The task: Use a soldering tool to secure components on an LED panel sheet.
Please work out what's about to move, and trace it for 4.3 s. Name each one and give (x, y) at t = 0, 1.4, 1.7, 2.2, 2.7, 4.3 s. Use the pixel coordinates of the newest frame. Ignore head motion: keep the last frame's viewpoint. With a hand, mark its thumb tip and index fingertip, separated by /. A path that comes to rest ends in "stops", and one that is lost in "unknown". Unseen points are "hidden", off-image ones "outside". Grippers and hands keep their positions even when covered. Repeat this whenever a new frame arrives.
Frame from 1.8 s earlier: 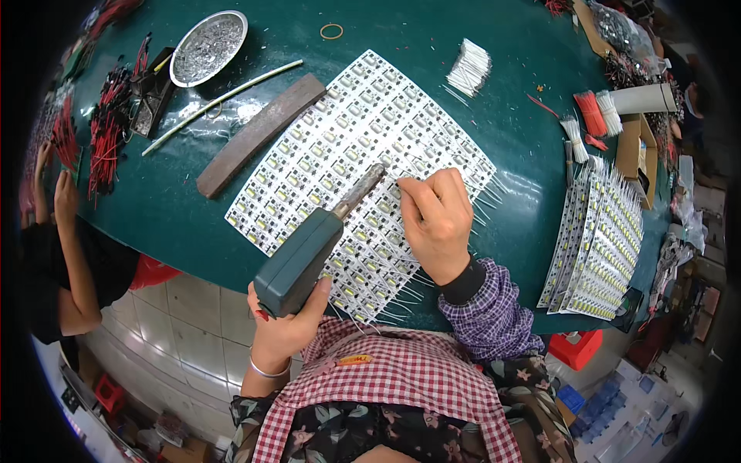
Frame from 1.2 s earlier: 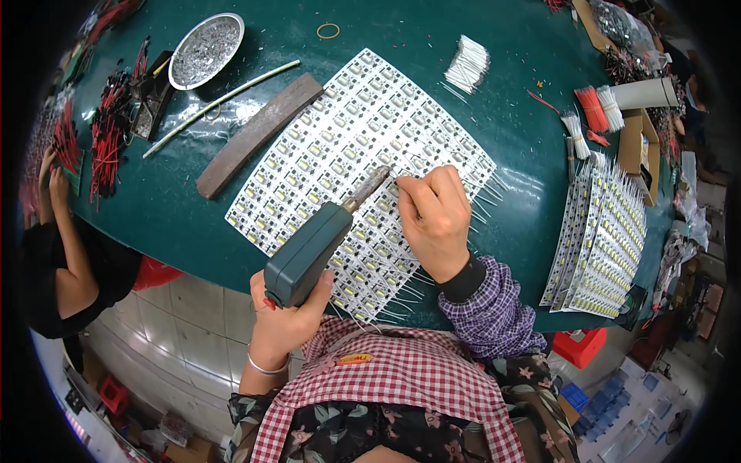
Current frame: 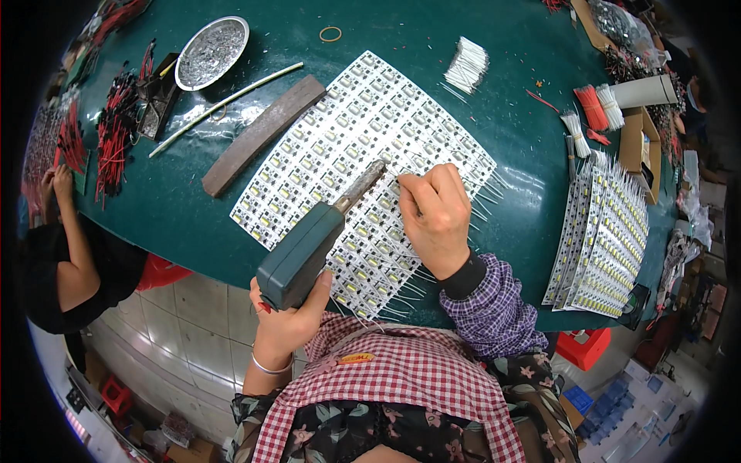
left hand: (328, 278)/(317, 260) (317, 285)/(305, 265) (335, 281)/(326, 271) (336, 280)/(335, 271) (331, 280)/(324, 264) (332, 286)/(325, 276)

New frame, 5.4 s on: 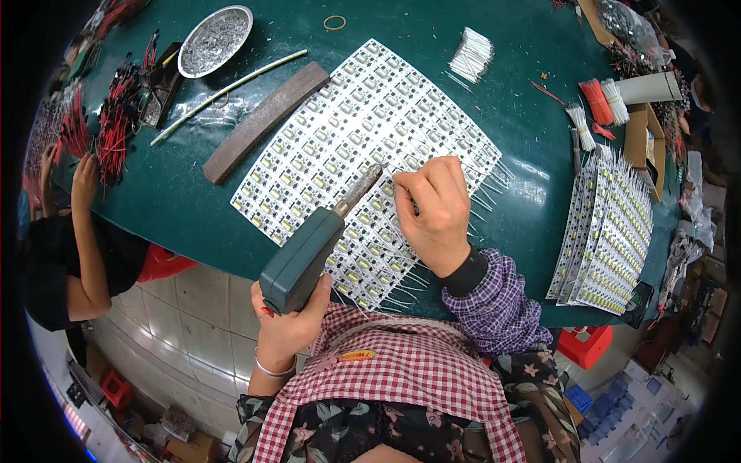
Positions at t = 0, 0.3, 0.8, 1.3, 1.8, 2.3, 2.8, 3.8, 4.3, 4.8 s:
dark green soldering gun: (307, 253) (305, 255) (309, 253) (295, 253) (283, 241) (280, 246) (274, 254) (305, 265) stops
small bunch of short white wires: hidden hidden hidden hidden hidden (452, 80) (429, 123) (388, 185) stops
left hand: (327, 284)/(323, 276) (328, 281)/(321, 273) (331, 278)/(319, 266) (322, 279)/(309, 267) (306, 268)/(293, 242) (301, 270)/(290, 246) (310, 282)/(292, 254) (329, 290)/(319, 278) stops
right hand: (403, 186)/(401, 180) (402, 185)/(402, 180) (400, 186)/(401, 182) (400, 186)/(399, 182) (456, 125)/(462, 117) (457, 84)/(465, 83) (439, 131)/(438, 125) (407, 193)/(400, 186) stops

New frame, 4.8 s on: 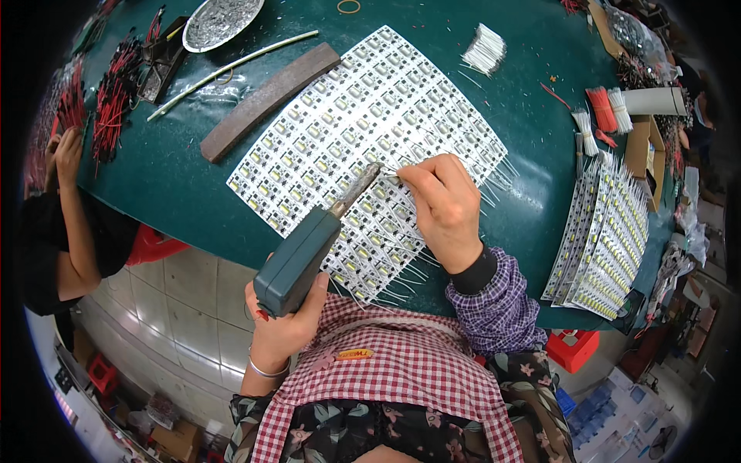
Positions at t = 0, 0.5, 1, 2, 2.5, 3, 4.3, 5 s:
dark green soldering gun: (303, 253) (290, 256) (293, 257) (286, 258) (294, 257) (294, 254) (284, 265) (284, 268)
small bunch of short white wires: (394, 172) (395, 174) (384, 180) stops
left hand: (322, 281)/(315, 270) (318, 283)/(309, 274) (316, 282)/(305, 269) (303, 283)/(297, 261) (308, 281)/(302, 258) (308, 279)/(304, 260) (300, 290)/(291, 265) (302, 291)/(297, 275)
right hand: (416, 182)/(407, 175) (418, 184)/(409, 175) (404, 194)/(396, 182) (401, 197)/(396, 182) (399, 195)/(395, 181) (399, 196)/(392, 181) (403, 198)/(390, 188) (402, 199)/(391, 188)

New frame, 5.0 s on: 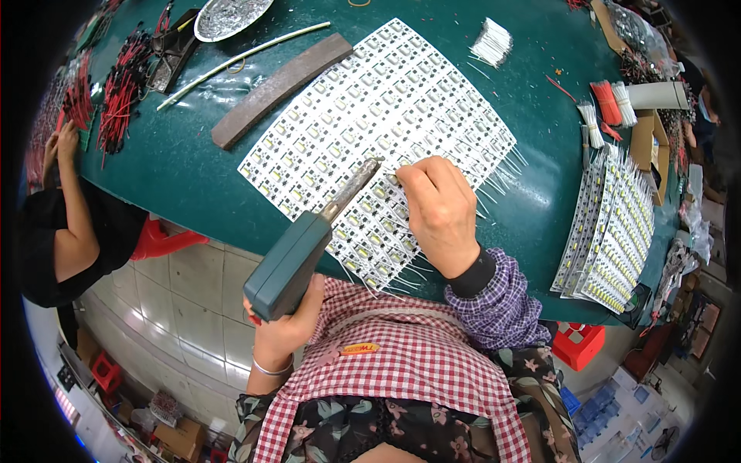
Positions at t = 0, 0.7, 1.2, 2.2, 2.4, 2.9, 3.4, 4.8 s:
left hand: (312, 280)/(307, 264) (314, 276)/(312, 260) (311, 281)/(305, 259) (321, 281)/(308, 267) (307, 284)/(295, 255) (317, 281)/(305, 270) (318, 283)/(310, 272) (311, 288)/(299, 277)
right hand: (413, 187)/(403, 176) (412, 186)/(403, 176) (412, 188)/(403, 177) (410, 187)/(404, 176) (417, 193)/(408, 182) (402, 196)/(395, 182) (403, 194)/(394, 180) (402, 198)/(392, 187)

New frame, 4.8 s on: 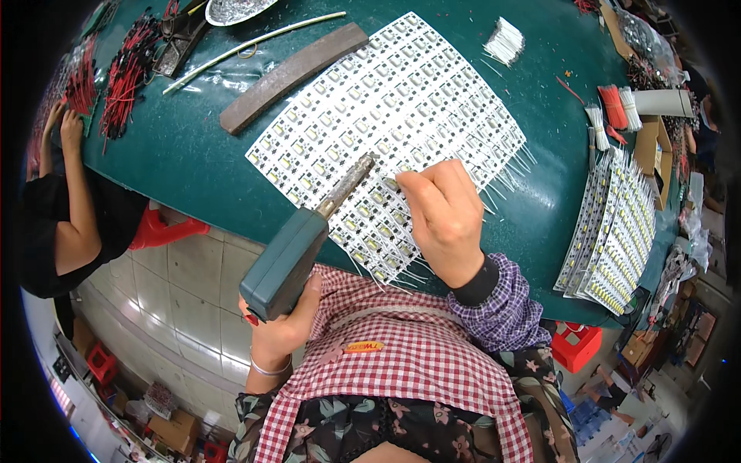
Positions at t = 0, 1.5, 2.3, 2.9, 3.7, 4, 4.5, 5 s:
right hand: (413, 190)/(405, 179) (401, 195)/(396, 183) (395, 197)/(390, 185) stops

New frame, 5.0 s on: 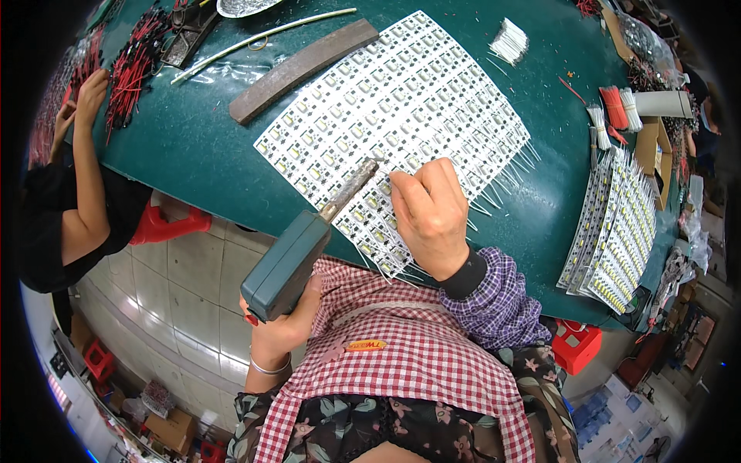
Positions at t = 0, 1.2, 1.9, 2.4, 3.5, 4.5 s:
dark green soldering gun: (293, 257) (299, 266) (287, 270) (293, 272) (283, 272) (287, 281)
left hand: (316, 282)/(308, 269) (318, 290)/(310, 277) (313, 294)/(303, 279) (316, 297)/(308, 287) (309, 297)/(298, 286) (303, 302)/(296, 286)
right hand: (402, 186)/(398, 178) (400, 189)/(393, 182) (400, 191)/(395, 182) (389, 198)/(385, 189) (387, 197)/(384, 191) (386, 199)/(383, 196)

